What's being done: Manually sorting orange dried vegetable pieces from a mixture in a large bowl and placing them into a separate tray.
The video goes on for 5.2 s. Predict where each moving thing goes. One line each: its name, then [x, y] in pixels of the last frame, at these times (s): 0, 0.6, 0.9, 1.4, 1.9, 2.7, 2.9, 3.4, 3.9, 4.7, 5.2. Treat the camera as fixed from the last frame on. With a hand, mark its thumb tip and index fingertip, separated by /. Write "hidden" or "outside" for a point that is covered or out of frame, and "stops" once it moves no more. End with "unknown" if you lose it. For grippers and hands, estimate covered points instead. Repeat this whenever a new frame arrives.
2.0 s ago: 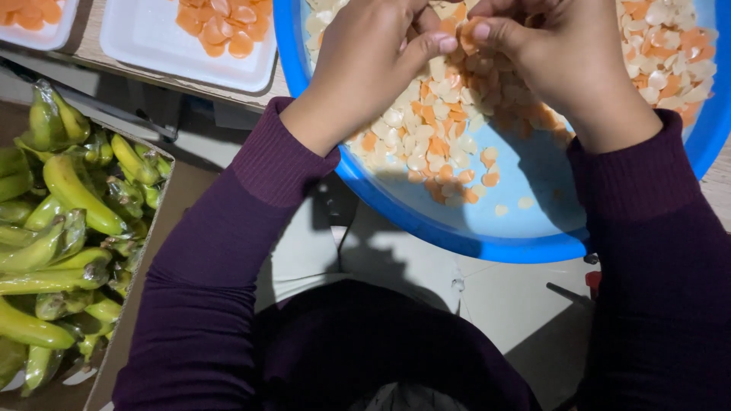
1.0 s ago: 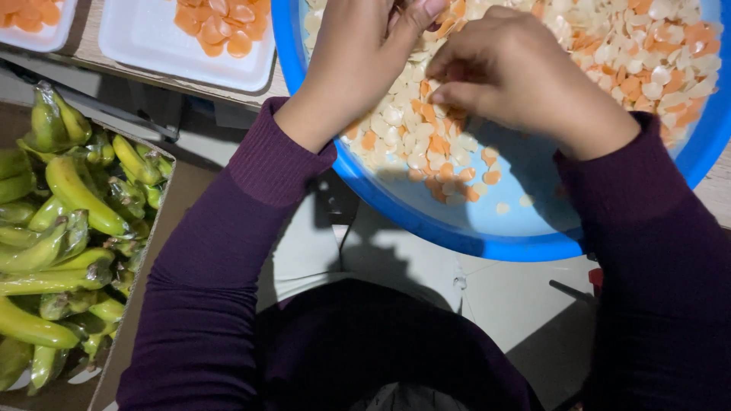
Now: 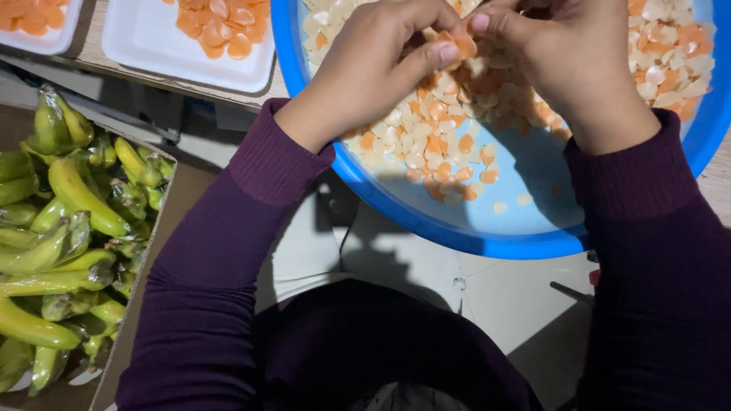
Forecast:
orange dried vegetable slices: hidden hidden hidden hidden hidden [440, 42] [444, 31] [433, 30] [443, 59] [433, 43] [430, 35]
left hand: [456, 42]/[458, 49] outside/[335, 3] unknown
right hand: [474, 9]/[477, 19] [471, 44]/[470, 37] [424, 103]/[426, 87] [469, 55]/[470, 60] [453, 72]/[454, 73] [440, 43]/[449, 35] [442, 39]/[456, 29] [449, 54]/[448, 65] [462, 46]/[458, 55] [441, 80]/[451, 93] [442, 91]/[439, 96]

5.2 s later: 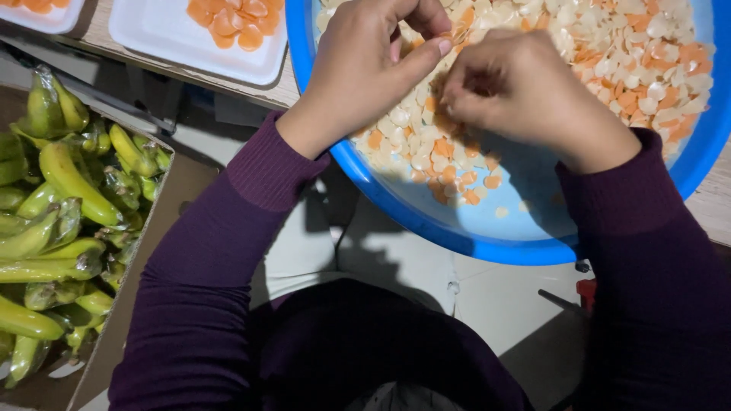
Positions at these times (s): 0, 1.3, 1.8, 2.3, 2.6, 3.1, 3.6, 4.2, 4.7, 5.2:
left hand: [444, 40]/[443, 37] [458, 47]/[450, 44] [466, 42]/[450, 40] unknown
right hand: [455, 96]/[451, 100] [456, 42]/[470, 37] [461, 27]/[465, 32] outside [553, 8]/[551, 12] [510, 70]/[514, 74] [491, 100]/[500, 97] [499, 38]/[498, 34] [474, 31]/[476, 30] [477, 3]/[490, 0]

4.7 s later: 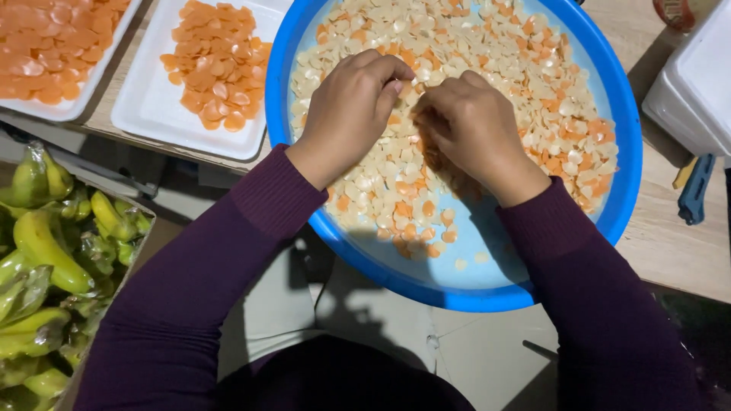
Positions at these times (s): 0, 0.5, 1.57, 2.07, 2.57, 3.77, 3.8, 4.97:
left hand: [398, 83]/[407, 80] [427, 91]/[429, 95] [431, 103]/[436, 104] [248, 52]/[247, 65] [217, 41]/[190, 52] [397, 68]/[399, 72] [398, 71]/[400, 73] [423, 126]/[404, 141]
right hand: [422, 115]/[423, 115] [419, 97]/[428, 96] [428, 94]/[452, 87] [449, 93]/[449, 95] [437, 141]/[437, 137] [400, 123]/[406, 120] [400, 122]/[407, 121] [431, 119]/[433, 126]

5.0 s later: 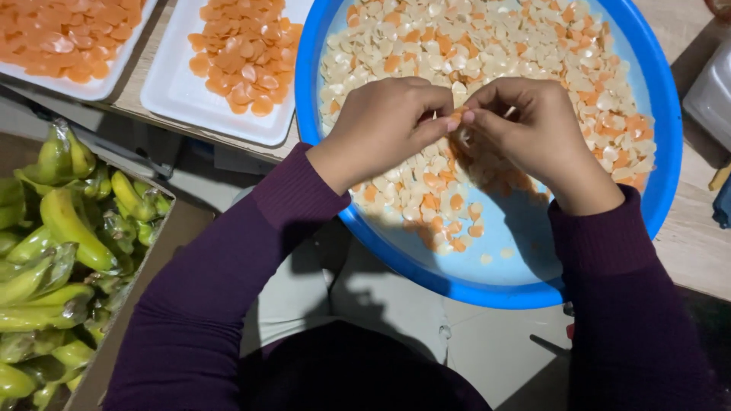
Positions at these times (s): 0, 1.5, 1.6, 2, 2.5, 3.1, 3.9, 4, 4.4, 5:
orange dried vegetable slices: hidden hidden hidden hidden [459, 130] [432, 87] [444, 117] stops
right hand: [462, 111]/[464, 119] [462, 101]/[466, 103] [462, 101]/[466, 105] [453, 158]/[462, 152] [463, 126]/[472, 135] [454, 134]/[450, 143] [447, 117]/[448, 114] [446, 118]/[447, 116] [447, 116]/[454, 117] [463, 167]/[460, 155]

